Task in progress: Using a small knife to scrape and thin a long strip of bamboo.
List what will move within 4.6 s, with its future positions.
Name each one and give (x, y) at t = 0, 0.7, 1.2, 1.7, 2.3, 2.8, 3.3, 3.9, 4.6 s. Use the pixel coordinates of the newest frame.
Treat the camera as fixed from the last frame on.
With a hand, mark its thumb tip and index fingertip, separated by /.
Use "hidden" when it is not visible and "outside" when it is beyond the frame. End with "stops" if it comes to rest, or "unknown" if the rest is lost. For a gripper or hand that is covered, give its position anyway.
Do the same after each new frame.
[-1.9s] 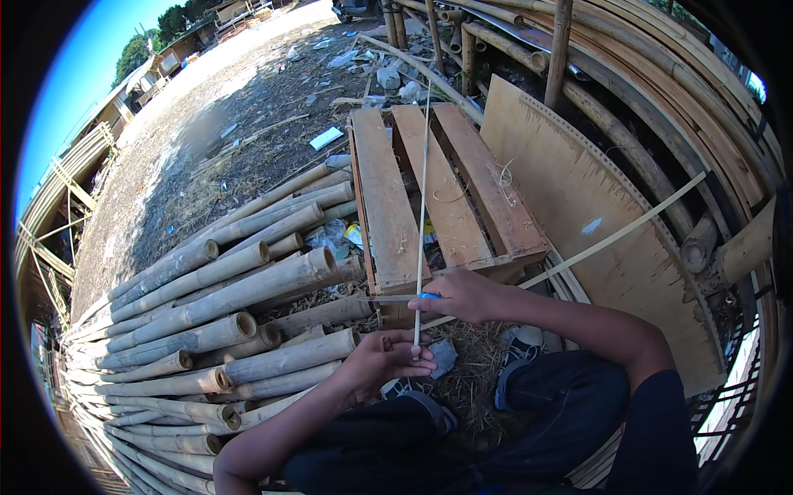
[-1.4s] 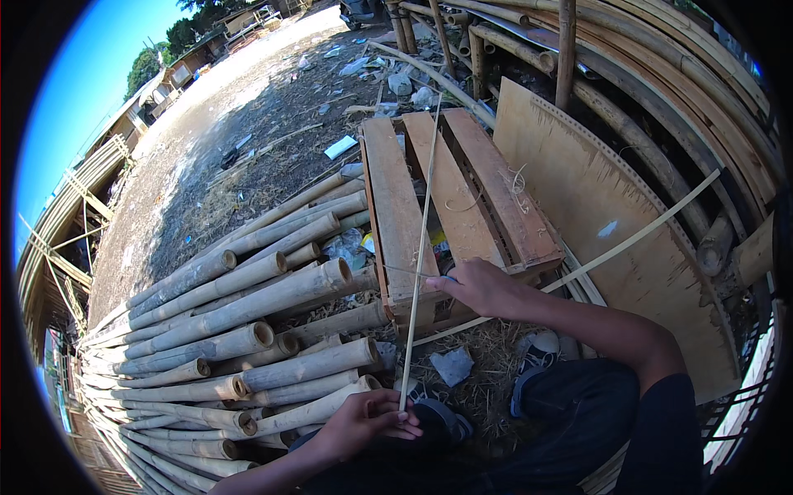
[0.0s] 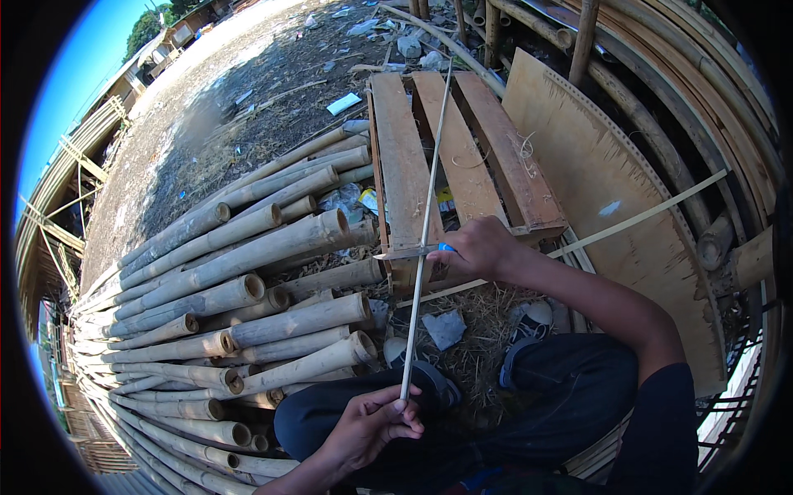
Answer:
long thin bamboo strip: (425, 229) (432, 222) (425, 219) (429, 223) (412, 215) (412, 209) (419, 218) (414, 222) (440, 247)
small blue-handled knife: (430, 249) (437, 237) (447, 225) (439, 233) (423, 266) (433, 229) (436, 249) (432, 235) (477, 151)
left hand: (400, 403)/(418, 393) (410, 399)/(427, 392) (414, 393)/(431, 381) (420, 391)/(430, 380) (410, 386)/(422, 377) (413, 397)/(424, 387) (427, 405)/(438, 394) (418, 404)/(432, 394) (451, 453)/(466, 440)
right hand: (428, 257)/(463, 255) (436, 246)/(469, 237) (444, 233)/(473, 243) (439, 239)/(472, 250) (422, 279)/(457, 271) (427, 247)/(459, 247) (432, 258)/(466, 266) (430, 246)/(464, 244) (475, 153)/(507, 169)

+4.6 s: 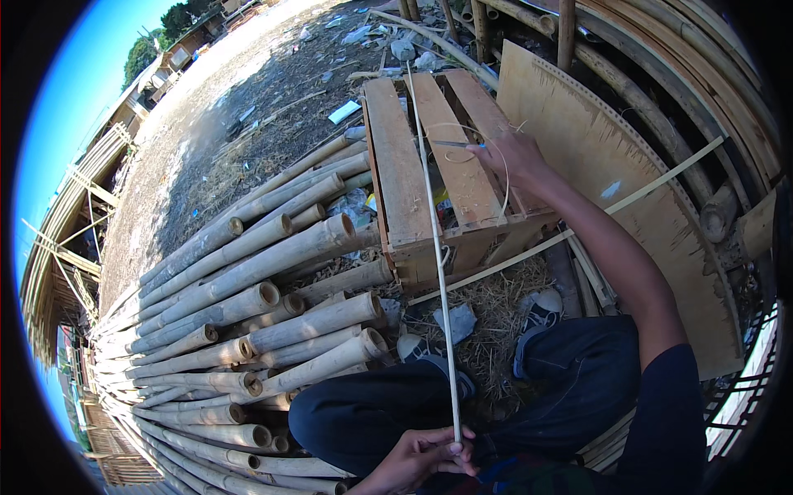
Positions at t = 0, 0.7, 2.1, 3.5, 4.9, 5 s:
long thin bamboo strip: (436, 241) (430, 223) (433, 222) (444, 223) (442, 222) (450, 225)
small blue-handled knife: (470, 146) (424, 326) (438, 235) (466, 209) (441, 257) (462, 212)
left hand: (454, 442)/(470, 429) (416, 390)/(434, 379) (430, 397)/(445, 385) (443, 396)/(460, 381) (439, 400)/(448, 382) (448, 412)/(460, 395)
right hand: (467, 149)/(501, 161) (425, 331)/(460, 323) (439, 239)/(471, 242) (464, 215)/(492, 223) (443, 267)/(467, 267) (461, 222)/(487, 233)

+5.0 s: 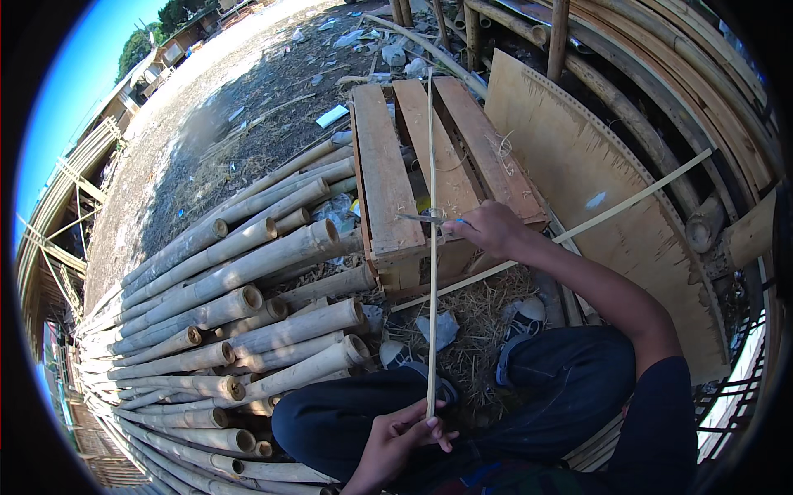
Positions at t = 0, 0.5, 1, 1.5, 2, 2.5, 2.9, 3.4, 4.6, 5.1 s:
long thin bamboo strip: (434, 233) (426, 229) (496, 244) (471, 225) (458, 200) (455, 159) (445, 134) (428, 121) (358, 94) (367, 115)
small blue-handled knife: (446, 220) (446, 219) (509, 146) (502, 174) (480, 182) (488, 174) (482, 173) (459, 167) (373, 166) (388, 136)
left hand: (431, 418)/(443, 401) (418, 415)/(435, 403) (457, 435)/(473, 424) (462, 413)/(476, 397) (475, 397)/(486, 384) (462, 331)/(450, 295) (461, 250)/(462, 244) (425, 225)/(438, 226) (349, 195)/(355, 203) (356, 200)/(360, 212)
right hand: (444, 230)/(471, 241) (435, 233)/(464, 240) (510, 148)/(529, 167) (486, 192)/(494, 197) (457, 222)/(483, 209) (461, 215)/(491, 205) (454, 210)/(480, 203) (430, 199)/(457, 199) (373, 175)/(402, 189) (381, 152)/(411, 166)

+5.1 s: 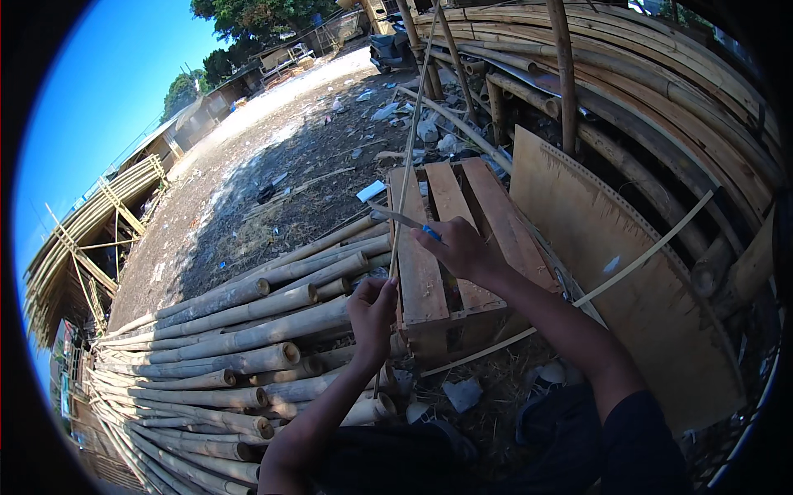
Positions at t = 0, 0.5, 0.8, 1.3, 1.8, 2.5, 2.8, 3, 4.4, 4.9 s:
long thin bamboo strip: (400, 208) (417, 192) (422, 200) (423, 195) (418, 192) (424, 214) (457, 212) (471, 217) (433, 189) (419, 193)
small blue-handled knife: (418, 226) (426, 235) (451, 194) (436, 220) (440, 210) (409, 276) (487, 187) (508, 178) (476, 224) (409, 263)
left hand: (391, 280)/(394, 290) (396, 284)/(396, 296) (396, 289)/(394, 299) (398, 290)/(398, 302) (397, 285)/(395, 297) (399, 291)/(397, 303) (407, 297)/(404, 310) (418, 297)/(414, 309) (391, 283)/(390, 295) (394, 278)/(394, 290)
right hand: (412, 241)/(438, 251) (426, 237)/(449, 251) (441, 206)/(462, 224) (429, 234)/(453, 245) (435, 219)/(456, 230) (421, 266)/(447, 267) (492, 184)/(502, 207) (506, 173)/(514, 202) (470, 234)/(494, 234) (408, 273)/(434, 263)

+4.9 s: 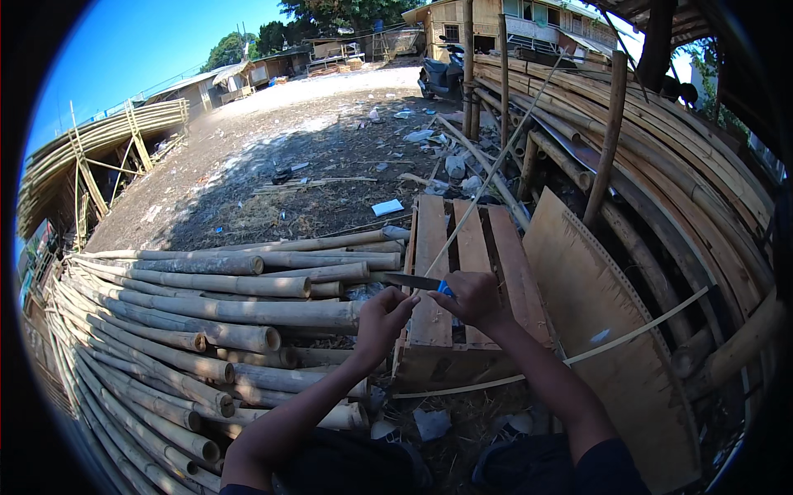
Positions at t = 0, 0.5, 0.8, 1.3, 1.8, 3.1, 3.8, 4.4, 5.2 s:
long thin bamboo strip: (461, 223) (429, 236) (441, 215) (429, 231) (434, 251) (440, 251) (443, 255) (442, 239) (445, 258)
small blue-handled knife: (430, 285) (455, 233) (500, 211) (399, 283) (467, 236) (457, 250) (455, 256) (408, 291) (419, 299)
left hand: (414, 295)/(409, 306) (397, 294)/(393, 307) (395, 299)/(391, 311) (391, 303)/(386, 315) (394, 308)/(389, 320) (393, 322)/(385, 329) (400, 325)/(392, 335) (397, 312)/(389, 323) (401, 323)/(393, 332)
right hand: (428, 294)/(452, 291) (451, 246)/(470, 257) (495, 216)/(502, 240) (395, 292)/(420, 295) (455, 234)/(475, 248) (447, 259)/(464, 283) (451, 260)/(460, 288) (406, 299)/(432, 302) (425, 301)/(443, 309)

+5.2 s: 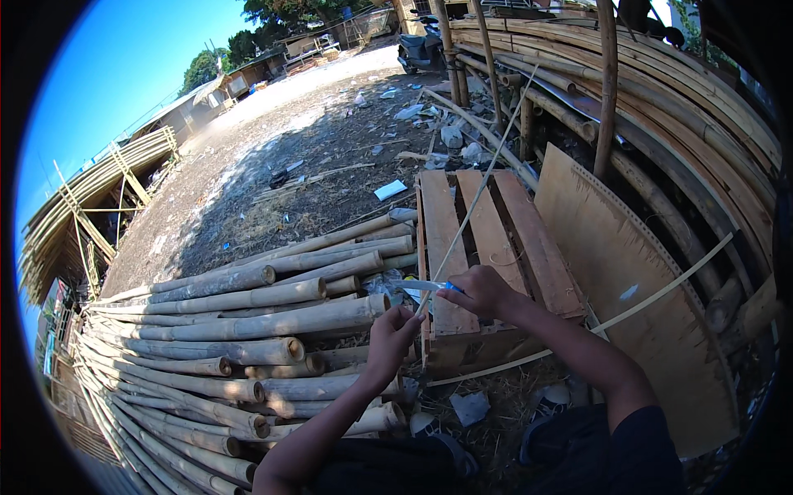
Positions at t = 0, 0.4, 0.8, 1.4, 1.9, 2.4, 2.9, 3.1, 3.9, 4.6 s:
long thin bamboo strip: (456, 238) (469, 235) (472, 234) (475, 229) (453, 228) (497, 243) (465, 206) (480, 199) (436, 210) (424, 219)
small blue-handled knife: (436, 286) (471, 239) (460, 255) (521, 192) (436, 283) (578, 175) (509, 189) (508, 182) (451, 221) (426, 256)
left hand: (421, 315)/(414, 325) (426, 321)/(419, 333) (430, 317)/(423, 329) (429, 317)/(423, 329) (417, 317)/(412, 327) (421, 329)/(409, 335) (420, 309)/(415, 321) (429, 316)/(424, 324) (408, 283)/(418, 288) (396, 287)/(412, 298)
right hand: (442, 288)/(462, 291) (478, 239)/(495, 261) (461, 262)/(487, 263) (518, 198)/(528, 220) (437, 291)/(460, 292) (570, 180)/(574, 202) (491, 195)/(505, 211) (475, 197)/(497, 205) (424, 246)/(453, 251) (419, 271)/(447, 279)

